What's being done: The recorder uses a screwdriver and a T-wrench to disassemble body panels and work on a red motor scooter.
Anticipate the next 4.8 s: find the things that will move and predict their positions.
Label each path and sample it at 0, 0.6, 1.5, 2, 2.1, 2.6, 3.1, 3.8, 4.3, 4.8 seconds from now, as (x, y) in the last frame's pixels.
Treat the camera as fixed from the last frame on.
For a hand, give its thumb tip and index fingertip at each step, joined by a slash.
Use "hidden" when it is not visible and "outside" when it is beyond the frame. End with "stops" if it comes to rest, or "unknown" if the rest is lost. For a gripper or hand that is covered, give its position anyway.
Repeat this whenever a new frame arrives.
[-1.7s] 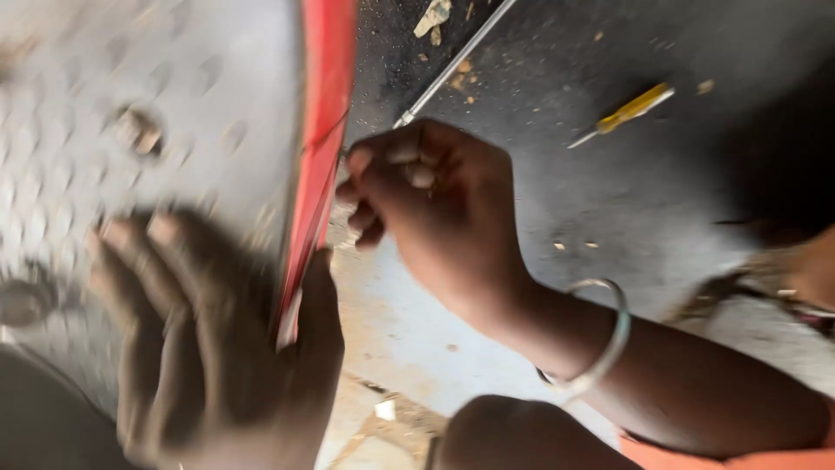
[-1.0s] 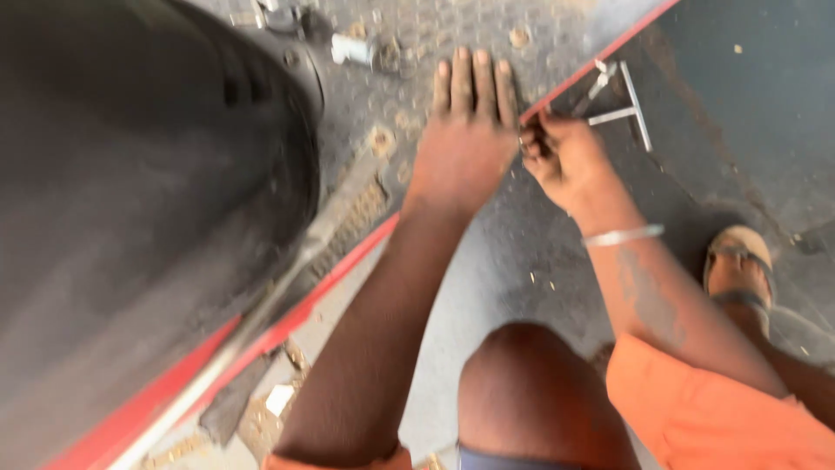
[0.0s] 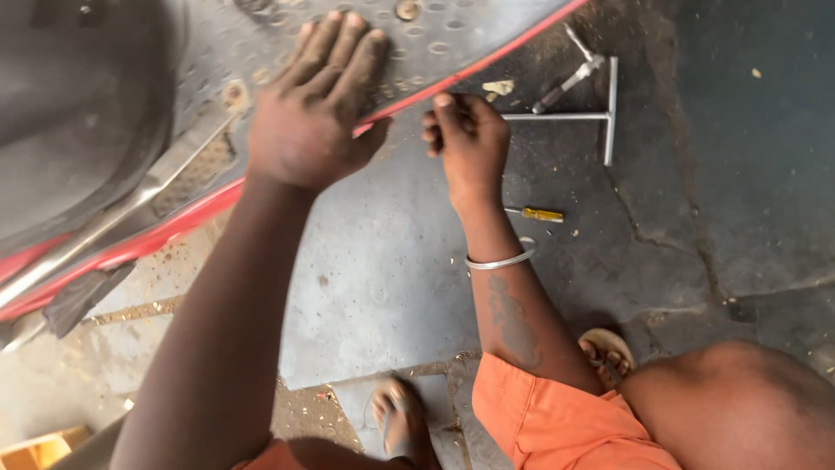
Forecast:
long screwdriver with yellow shaft and green handle: hidden hidden hidden (363, 91) (431, 192) (494, 256) (488, 253) (483, 242) (494, 244) (504, 248)
right hand: (443, 95)/(438, 110) (447, 88)/(437, 100) (460, 89)/(449, 108) (523, 147)/(508, 133) (578, 232)/(506, 243) (510, 346)/(504, 325) (502, 332)/(489, 311) (534, 307)/(512, 323) (540, 312)/(521, 321) (548, 301)/(533, 318)

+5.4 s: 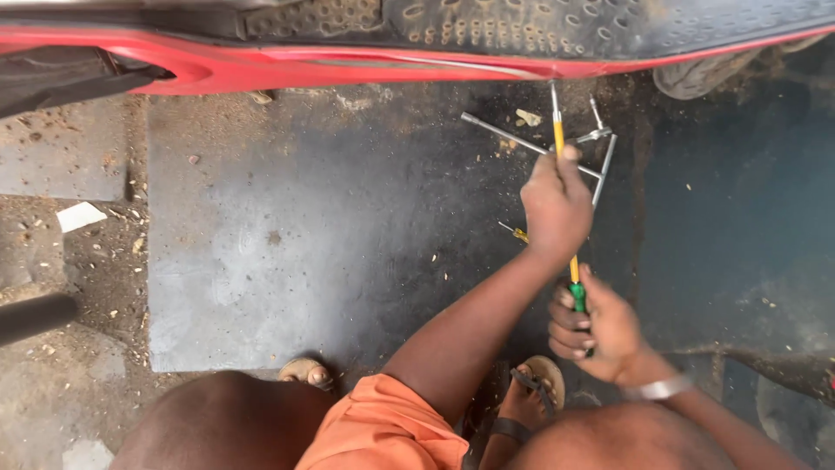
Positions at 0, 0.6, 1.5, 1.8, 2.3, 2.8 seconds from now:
long screwdriver with yellow shaft and green handle: (568, 219) (579, 226) (575, 222) (599, 223) (591, 232) (589, 223)
left hand: (569, 147)/(571, 162) (577, 155)/(586, 160) (600, 214)/(598, 233) (615, 209)/(611, 231) (615, 210)/(609, 236) (610, 207)/(606, 237)
right hand: (592, 269)/(569, 299) (598, 280)/(587, 333) (602, 321)/(572, 325) (615, 328)/(612, 326) (591, 308)/(576, 324) (607, 301)/(567, 318)

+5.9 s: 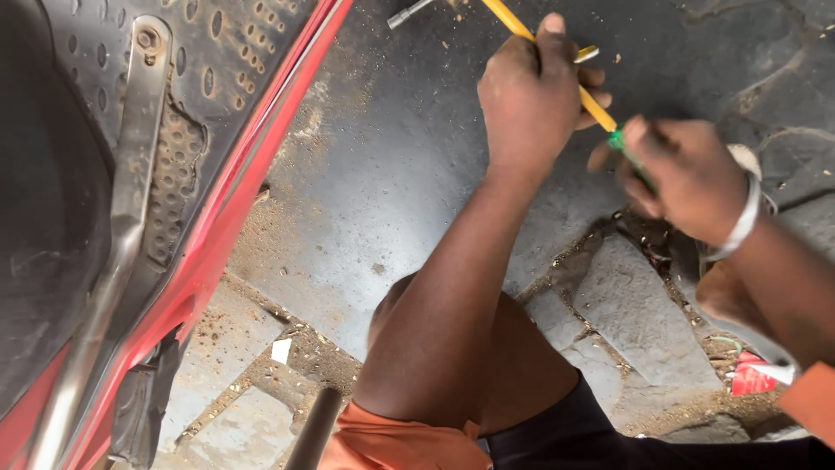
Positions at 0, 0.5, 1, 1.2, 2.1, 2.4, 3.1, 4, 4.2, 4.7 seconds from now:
long screwdriver with yellow shaft and green handle: (553, 61) (578, 59) (565, 60) (573, 55) (585, 44) (578, 48) (580, 51) (585, 39) (578, 42) (574, 39)
left hand: (559, 18)/(578, 59) (569, 17)/(587, 57) (571, 16)/(585, 54) (573, 10)/(590, 43) outside/(593, 37) (576, 3)/(591, 33) (589, 1)/(606, 37) (591, 6)/(597, 23) (591, 11)/(592, 18) (579, 7)/(579, 13)
right hand: (637, 133)/(630, 176) (656, 147)/(672, 149) (629, 132)/(659, 164) (645, 111)/(663, 153) (648, 109)/(676, 118) (675, 89)/(676, 142) (648, 107)/(676, 130) (652, 99)/(683, 121) (641, 99)/(661, 133) (623, 115)/(658, 122)

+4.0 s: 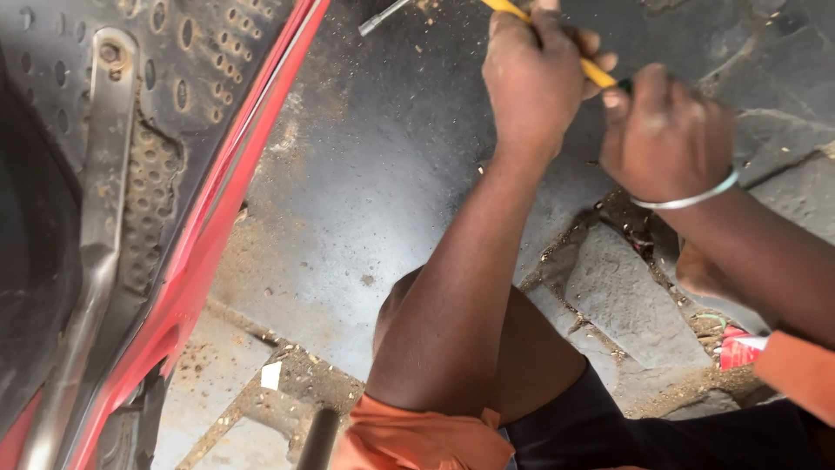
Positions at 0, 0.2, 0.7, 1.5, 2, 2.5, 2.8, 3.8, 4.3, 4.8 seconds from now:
long screwdriver with yellow shaft and green handle: (548, 34) (541, 37) (537, 35) (529, 33) (533, 42) (539, 39) (542, 30) (519, 18) (530, 13) (529, 13)
left hand: (550, 2)/(557, 18) (550, 7)/(552, 14) (539, 3)/(540, 10) outside/(538, 20) outside/(545, 24) outside/(549, 17) outside/(555, 13) outside/(541, 9) outside/(551, 7) outside/(550, 7)
right hand: (616, 88)/(646, 108) (606, 89)/(628, 121) (589, 105)/(624, 111) (589, 105)/(615, 120) (602, 84)/(614, 139) (606, 90)/(620, 123) (617, 85)/(625, 122) (587, 84)/(610, 109) (601, 72)/(628, 83) (606, 66)/(624, 111)

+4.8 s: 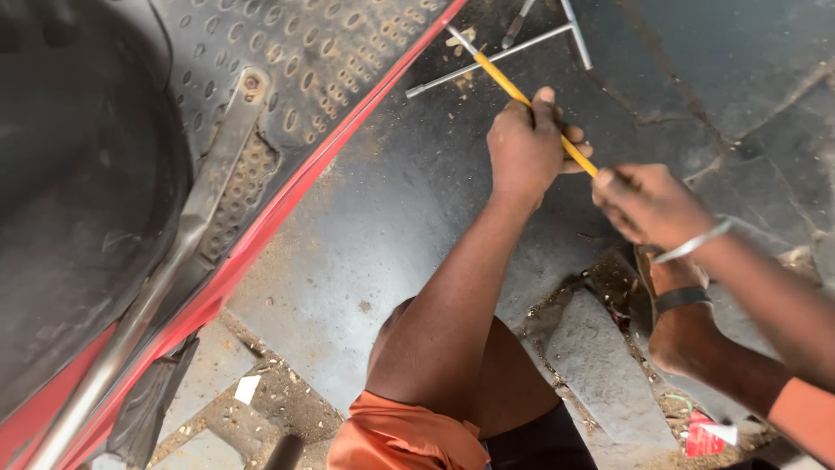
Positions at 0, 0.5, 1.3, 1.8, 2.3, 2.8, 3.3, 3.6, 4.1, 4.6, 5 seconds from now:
long screwdriver with yellow shaft and green handle: (544, 121) (547, 128) (537, 128) (532, 123) (566, 130) (562, 141) (566, 143) (548, 133) (546, 118) (532, 107) (554, 126)
left hand: (549, 91)/(561, 121) (547, 96)/(560, 122) (543, 87)/(554, 120) (552, 85)/(562, 118) (561, 92)/(574, 120) (556, 96)/(570, 126) (544, 96)/(562, 127) (542, 94)/(556, 121) (517, 82)/(538, 97) (514, 80)/(535, 89) (477, 49)/(469, 62)
right hand: (600, 174)/(611, 211) (599, 181)/(608, 228) (592, 179)/(616, 187) unknown

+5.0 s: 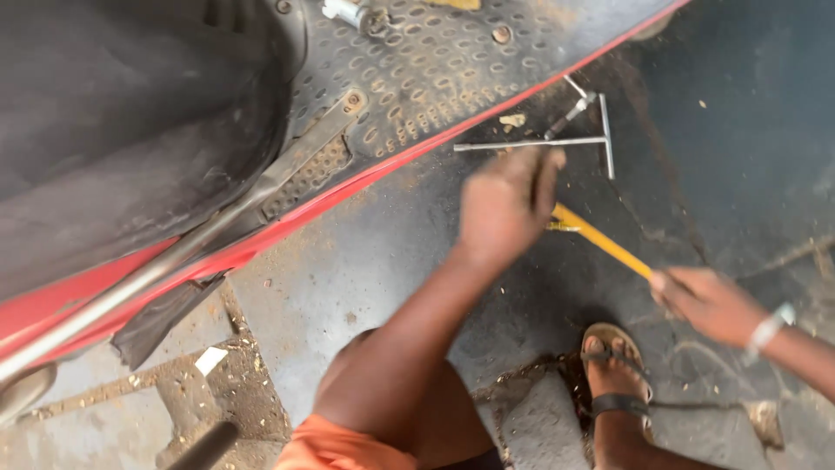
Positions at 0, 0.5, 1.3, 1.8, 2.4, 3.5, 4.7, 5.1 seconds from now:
long screwdriver with yellow shaft and green handle: (587, 231) (590, 317) stops
dirty yellow rag: (454, 4) (577, 121) (731, 269) (750, 252) (695, 269) hidden hidden hidden
right hand: (651, 282)/(663, 304) (623, 328)/(621, 301) (747, 249)/(756, 238) (712, 199)/(721, 175) (631, 29)/outside (649, 41)/(663, 18) (651, 57)/(666, 39) (641, 67)/(658, 54)

